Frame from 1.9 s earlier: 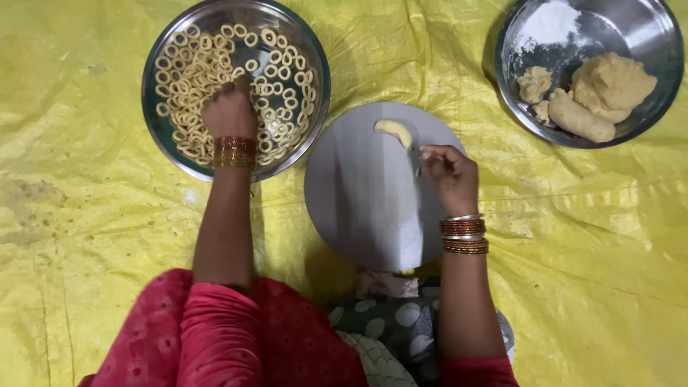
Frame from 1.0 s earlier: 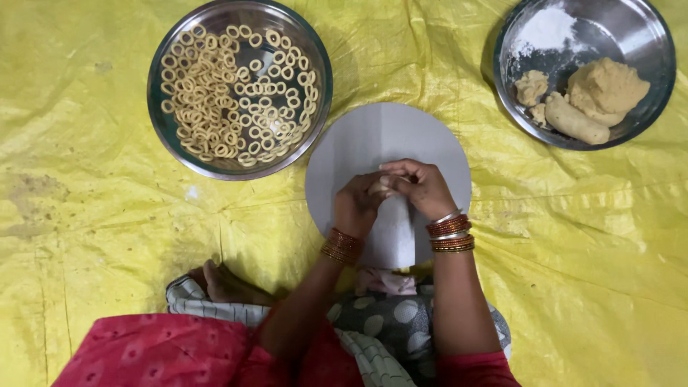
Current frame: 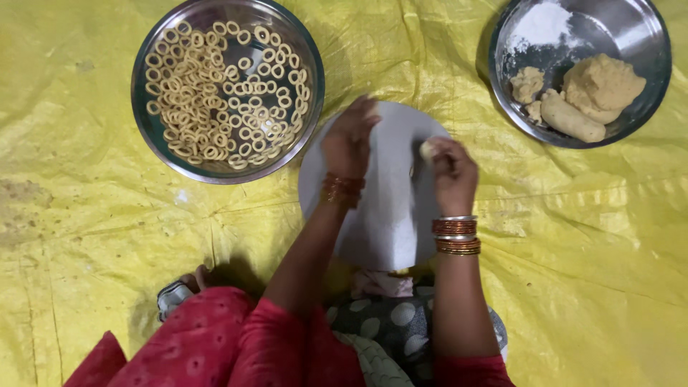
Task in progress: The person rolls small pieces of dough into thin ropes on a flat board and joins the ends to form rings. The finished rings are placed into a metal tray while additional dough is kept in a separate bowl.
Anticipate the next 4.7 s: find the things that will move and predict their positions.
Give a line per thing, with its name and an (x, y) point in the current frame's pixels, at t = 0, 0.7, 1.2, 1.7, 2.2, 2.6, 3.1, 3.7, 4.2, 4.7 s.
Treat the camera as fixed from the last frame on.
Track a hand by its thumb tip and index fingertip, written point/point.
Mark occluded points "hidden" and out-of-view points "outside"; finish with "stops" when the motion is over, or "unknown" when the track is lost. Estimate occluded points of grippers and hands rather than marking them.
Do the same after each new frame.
dough piece rolled into a rope: (428, 149) (409, 181) (396, 202) (401, 205) (405, 207) (402, 186) (402, 179) (390, 192) (395, 144) (376, 210)
small oval dough lump: (372, 112) (392, 121) stops
left hand: (373, 119)/(375, 103) (454, 169)/(464, 128) (382, 229)/(388, 186) (454, 173)/(451, 126) (415, 245)/(399, 184) (423, 236)/(403, 175) (421, 223)/(409, 169) (399, 227)/(393, 194) (455, 155)/(450, 115) (389, 258)/(376, 218)
right hand: (437, 152)/(433, 144) (497, 152)/(499, 139) (476, 144)/(477, 135) (487, 141)/(489, 131) (504, 148)/(510, 136) (488, 145)/(492, 134) (483, 144)/(491, 133) (455, 144)/(467, 134) (478, 150)/(479, 139) (471, 144)/(475, 137)

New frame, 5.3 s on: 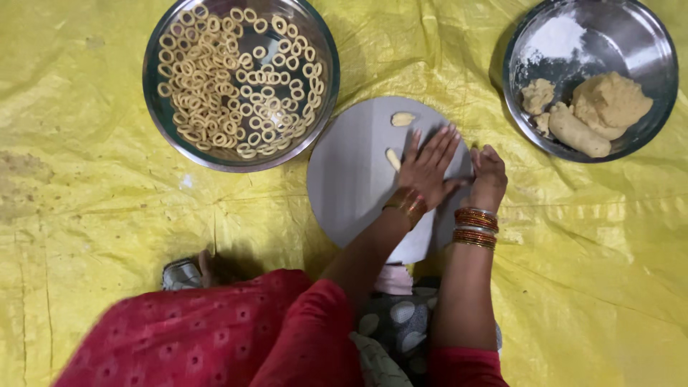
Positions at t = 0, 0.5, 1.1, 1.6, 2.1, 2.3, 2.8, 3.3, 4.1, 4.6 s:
dough piece rolled into a rope: (396, 162) (377, 223) (405, 192) (389, 214) (399, 210) (385, 231) (409, 180) (392, 215) (397, 188) (399, 171)
left hand: (464, 182)/(454, 136) (390, 264)/(379, 218) (420, 169)/(396, 121) (396, 217)/(373, 167) (397, 202)/(373, 155) (385, 253)/(360, 204) (420, 147)/(396, 101) (395, 218)/(376, 170) (435, 249)/(422, 195) (444, 216)/(432, 161)

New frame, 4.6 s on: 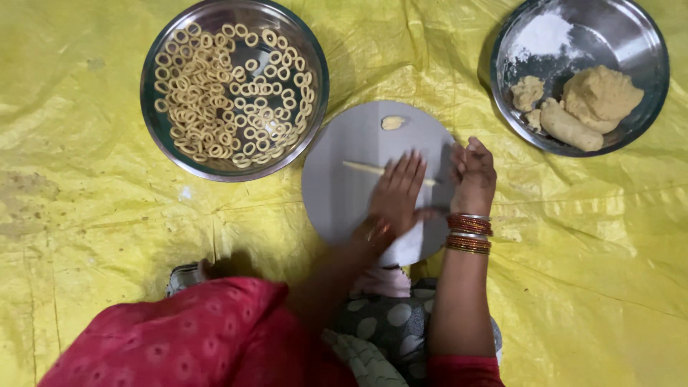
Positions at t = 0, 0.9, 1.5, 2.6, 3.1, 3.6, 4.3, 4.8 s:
dough piece rolled into a rope: (387, 172) (386, 176) (396, 152) (391, 196) (392, 175) (390, 213) (395, 201) (399, 192)
left hand: (435, 215)/(420, 160) (435, 217)/(432, 166) (455, 167)/(452, 122) (432, 225)/(406, 169) (443, 190)/(421, 136) (422, 262)/(398, 207) (421, 215)/(393, 166) (418, 202)/(398, 151)
right hand: (471, 149)/(471, 142) (486, 146)/(484, 140) (495, 146)/(490, 137) (474, 146)/(469, 139) (471, 145)/(465, 137) stops

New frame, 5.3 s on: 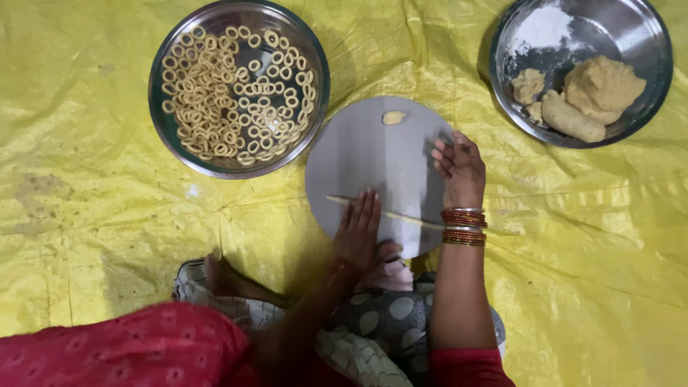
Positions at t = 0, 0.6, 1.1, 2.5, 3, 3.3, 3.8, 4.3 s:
dough piece rolled into a rope: (386, 213) (394, 171) (383, 208) (380, 192) (386, 168) (385, 184) (386, 182) (377, 213)
left hand: (402, 246)/(373, 195) (412, 158)/(382, 115) (386, 227)/(361, 183) (379, 197)/(348, 153) (387, 150)/(357, 110) (377, 179)/(346, 138) (382, 174)/(354, 133) (377, 229)/(341, 186)
right hand: (460, 141)/(454, 135) (458, 142)/(451, 137) (452, 139)/(446, 136) (449, 143)/(444, 139) (447, 141)/(441, 138) stops

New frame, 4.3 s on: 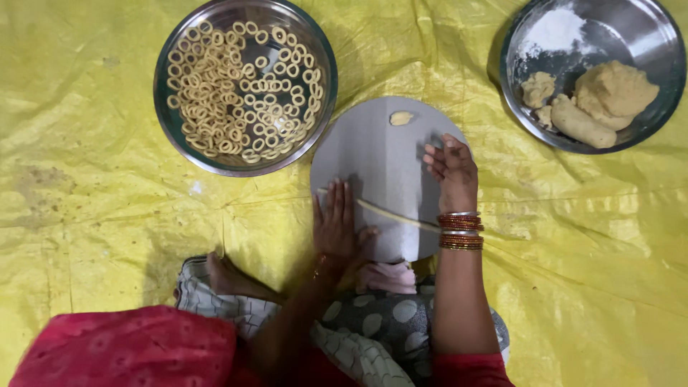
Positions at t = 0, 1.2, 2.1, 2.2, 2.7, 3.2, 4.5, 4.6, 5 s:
dough piece rolled into a rope: (380, 212) (389, 173) (391, 164) (389, 169) (385, 196) (399, 199) (395, 167) (395, 168) (389, 185)
left hand: (380, 228)/(344, 184) (418, 171)/(399, 122) (444, 174)/(422, 120) (442, 183)/(420, 127) (424, 231)/(407, 188) (427, 234)/(410, 184) (414, 178)/(385, 132) (412, 180)/(383, 136) (400, 218)/(374, 170)
right hand: (450, 142)/(442, 139) (456, 142)/(449, 138) (467, 144)/(463, 136) (469, 143)/(464, 136) (470, 141)/(464, 134) (571, 166)/(565, 152) (500, 145)/(486, 136) (500, 145)/(485, 136) (493, 143)/(478, 135)

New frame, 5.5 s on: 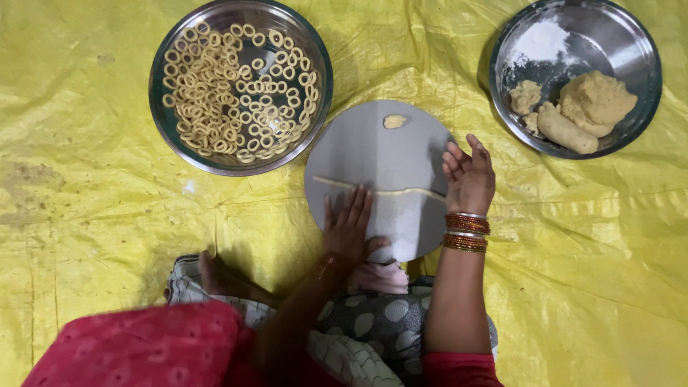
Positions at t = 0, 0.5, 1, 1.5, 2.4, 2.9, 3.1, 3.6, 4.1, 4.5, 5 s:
dough piece rolled into a rope: (382, 192) (388, 164) (379, 184) (376, 184) (380, 170) (377, 166) (374, 169) (375, 163) (373, 146) (358, 162) (366, 176)
short thin dough strip: hidden hidden hidden hidden hidden hidden hidden hidden (431, 188) (431, 188) (454, 155)
left hand: (390, 239)/(367, 191) (393, 164)/(363, 121) (360, 209)/(330, 166) (361, 218)/(328, 175) (366, 191)/(336, 145) (365, 223)/(333, 179) (378, 213)/(350, 171) (386, 210)/(354, 167) (390, 163)/(359, 124) (365, 210)/(353, 179) (349, 193)/(348, 183)
right hand: (481, 145)/(469, 138) (478, 144)/(466, 137) (469, 143)/(457, 137) (464, 143)/(452, 139) (460, 143)/(449, 138) (457, 144)/(447, 140) (458, 143)/(446, 138) (454, 144)/(445, 141) (456, 144)/(446, 141) (451, 169)/(461, 154) (457, 165)/(463, 161)

